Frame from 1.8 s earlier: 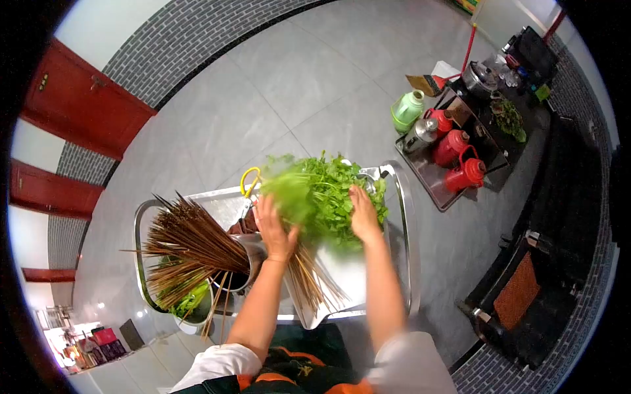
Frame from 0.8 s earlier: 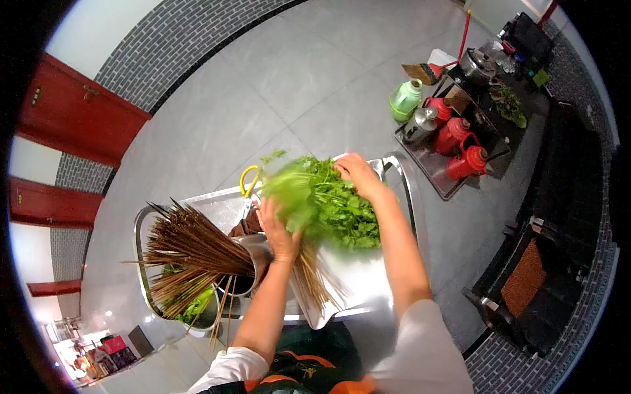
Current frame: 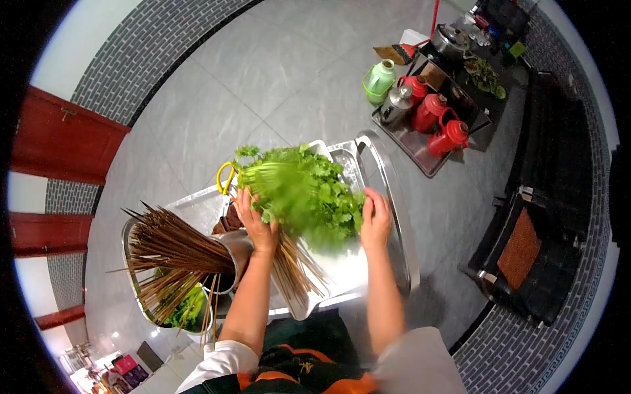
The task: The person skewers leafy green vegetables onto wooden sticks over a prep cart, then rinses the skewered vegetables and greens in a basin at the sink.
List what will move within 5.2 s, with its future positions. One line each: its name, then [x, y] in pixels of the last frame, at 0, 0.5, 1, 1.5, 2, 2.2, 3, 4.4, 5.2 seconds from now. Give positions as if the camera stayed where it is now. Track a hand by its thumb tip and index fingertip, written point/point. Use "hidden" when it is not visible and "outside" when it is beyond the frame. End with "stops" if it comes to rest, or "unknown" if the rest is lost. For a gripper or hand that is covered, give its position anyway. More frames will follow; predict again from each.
pile of skewered cilantro: [304, 192] [308, 198] [304, 198] [309, 199] [297, 188] [292, 186] [297, 193] [291, 195] [307, 195]
left hand: [274, 217]/[257, 196] [270, 218]/[257, 198] [269, 219]/[253, 200] [276, 226]/[257, 206] [268, 230]/[248, 224] [260, 226]/[251, 224] [250, 200]/[239, 192] [251, 173]/[246, 166] [253, 196]/[240, 177]
right hand: [368, 201]/[368, 190] [322, 265]/[330, 251] [340, 248]/[348, 228] [369, 260]/[369, 253] [262, 224]/[252, 200] [263, 217]/[261, 192] [270, 173]/[264, 159] [253, 167]/[257, 163] [436, 111]/[435, 105]

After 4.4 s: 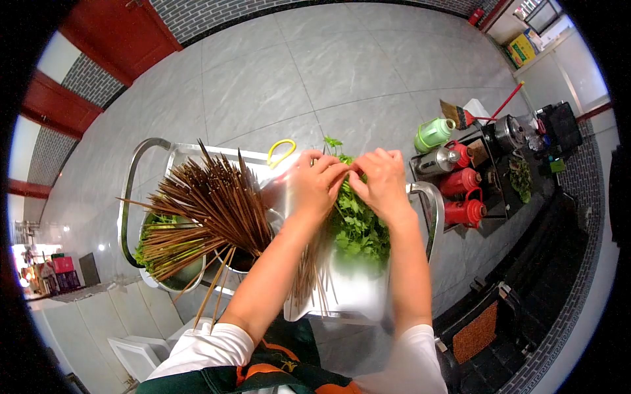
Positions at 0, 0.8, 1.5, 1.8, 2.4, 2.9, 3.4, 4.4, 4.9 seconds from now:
white plastic tray: [343, 254] [343, 254] [343, 254] [343, 254] [343, 254] [343, 254] [347, 265] [343, 264] [319, 356]
pile of skewered cilantro: [357, 209] [376, 218] [350, 238] [350, 238] [350, 238] [350, 238] [350, 238] [355, 250] [332, 366]
single cilantro sprig: hidden [468, 240] outside [250, 384] [225, 352] [229, 339] [232, 274] stops
left hand: [344, 175]/[345, 166] [343, 200]/[347, 178] [269, 390]/[269, 391] outside/[234, 389] [209, 367]/[216, 363] [185, 312]/[193, 313] [276, 292]/[271, 279] [291, 286]/[288, 273] [272, 367]/[270, 357]
right hand: [354, 172]/[361, 170] [523, 222]/[523, 217] outside outside [209, 372]/[211, 356] [242, 299]/[250, 282] [384, 295]/[400, 291] [374, 310]/[382, 314] [366, 390]/[370, 390]

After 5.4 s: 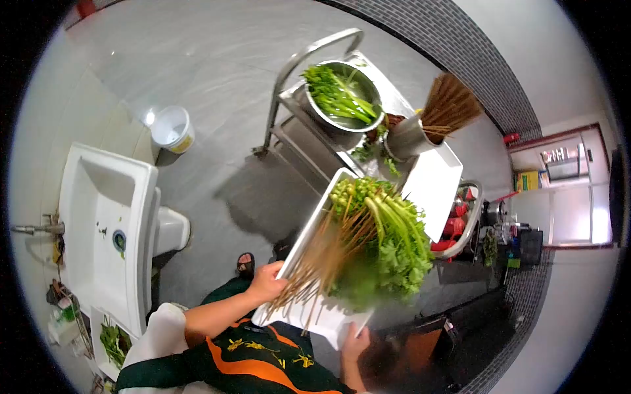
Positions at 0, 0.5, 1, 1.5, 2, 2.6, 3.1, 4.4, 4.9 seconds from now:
white plastic tray: [335, 261] [270, 236] [278, 199] [288, 184] [294, 168] hidden hidden hidden hidden
pile of skewered cilantro: [380, 236] [283, 205] [296, 174] [296, 152] [308, 154] hidden hidden hidden hidden
handful of wooden skewers: hidden hidden hidden hidden hidden hidden [460, 97] [310, 62] [305, 66]
left hand: [288, 278]/[291, 269] [232, 258]/[235, 251] [248, 212]/[249, 209] [261, 193]/[263, 190] [275, 157]/[278, 153] [291, 153]/[288, 137] [366, 132]/[375, 118] [312, 68]/[310, 74] [308, 72]/[307, 77]
right hand: [353, 324]/[353, 329] [349, 208]/[344, 199] [316, 142]/[314, 138] [306, 155]/[307, 139] [308, 181]/[308, 163] [427, 121]/[443, 113] [457, 89]/[458, 86] [389, 77]/[389, 80] [356, 92]/[359, 89]

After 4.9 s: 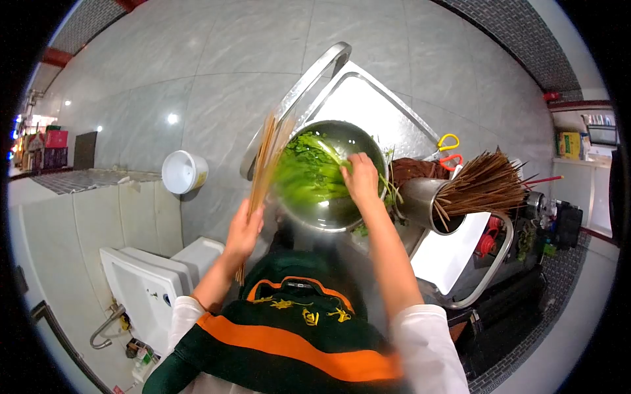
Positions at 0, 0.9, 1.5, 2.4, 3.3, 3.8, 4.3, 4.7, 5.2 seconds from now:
handful of wooden skewers: [256, 192] [243, 198] [246, 200] [280, 218] [286, 204] [285, 169] [329, 140] [279, 218] [271, 226]
bunch of leafy celery stalks: [311, 170] [318, 174] [321, 174] [318, 171] [313, 170] [331, 170] [353, 167] [346, 160] [346, 160]
left hand: [261, 209]/[264, 209] [245, 218]/[250, 219] [249, 223]/[252, 222] [274, 242]/[277, 237] [292, 227]/[279, 214] [288, 172]/[282, 144] [329, 147]/[330, 135] [284, 240]/[284, 237] [281, 248]/[277, 245]
right hand: [345, 166]/[349, 161] [355, 195]/[359, 194] [394, 187]/[396, 188] [349, 176]/[356, 171] [333, 197]/[328, 198] [336, 197]/[331, 196] [328, 177]/[327, 169] [332, 170]/[332, 167] [331, 170]/[332, 169]

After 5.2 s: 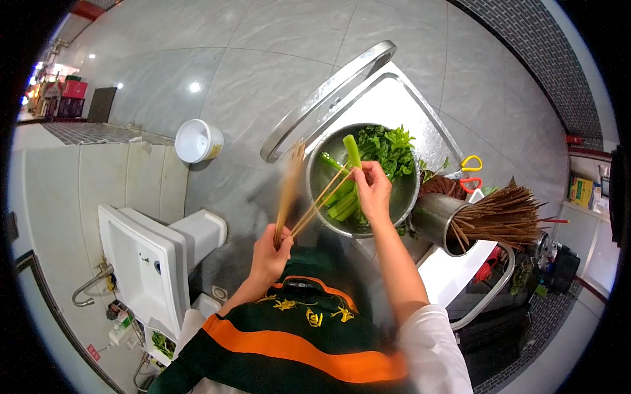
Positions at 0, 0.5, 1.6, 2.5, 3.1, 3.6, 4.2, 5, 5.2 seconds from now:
handful of wooden skewers: [283, 215] [289, 218] [289, 221] [284, 216] [289, 218] [290, 221] [292, 222] [295, 228] [241, 230]
leafy green stalk: [356, 164] [355, 169] [347, 176] [326, 189] [327, 188] [328, 192] [327, 192] [337, 193] [353, 191]
leafy green stalk: hidden hidden hidden [356, 168] [358, 176] [354, 180] [351, 186] [350, 206] [368, 203]
left hand: [290, 240]/[286, 236] [286, 240]/[284, 235] [283, 244]/[284, 236] [279, 231]/[278, 231] [286, 236]/[283, 235] [286, 239]/[283, 239] [290, 240]/[291, 237] [277, 254]/[282, 243] [227, 257]/[235, 250]
right hand: [356, 169]/[357, 168] [357, 175]/[361, 175] [347, 184]/[353, 183] [353, 170]/[352, 166] [358, 176]/[360, 170] [354, 185]/[360, 180] [351, 193]/[356, 188] [318, 204]/[310, 204] [335, 209]/[326, 206]

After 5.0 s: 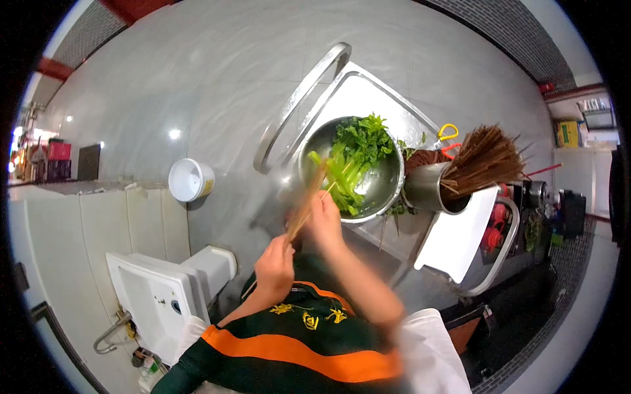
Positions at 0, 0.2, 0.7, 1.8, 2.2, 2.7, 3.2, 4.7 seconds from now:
handful of wooden skewers: [299, 219] [249, 228] [206, 207] [288, 261] [285, 254] [289, 246] [289, 244] [309, 219]
leafy green stalk: [328, 177] [341, 171] [453, 258] [476, 201] stops
leafy green stalk: [342, 185] [356, 177] [459, 260] [479, 196] stops
leafy green stalk: hidden hidden hidden hidden hidden hidden [347, 192] [360, 174]
left hand: [288, 246]/[290, 236] [241, 255]/[247, 250] [214, 231]/[224, 230] [295, 277]/[291, 260] [293, 269]/[295, 265] [301, 257]/[298, 255] [302, 260]/[299, 257] [315, 238]/[311, 233]
right hand: [314, 194]/[307, 196] [330, 190]/[321, 191] [435, 276]/[426, 273] [433, 226]/[434, 227] [348, 191]/[339, 186] [341, 194]/[336, 184] [350, 191]/[344, 188] [343, 179]/[349, 175]

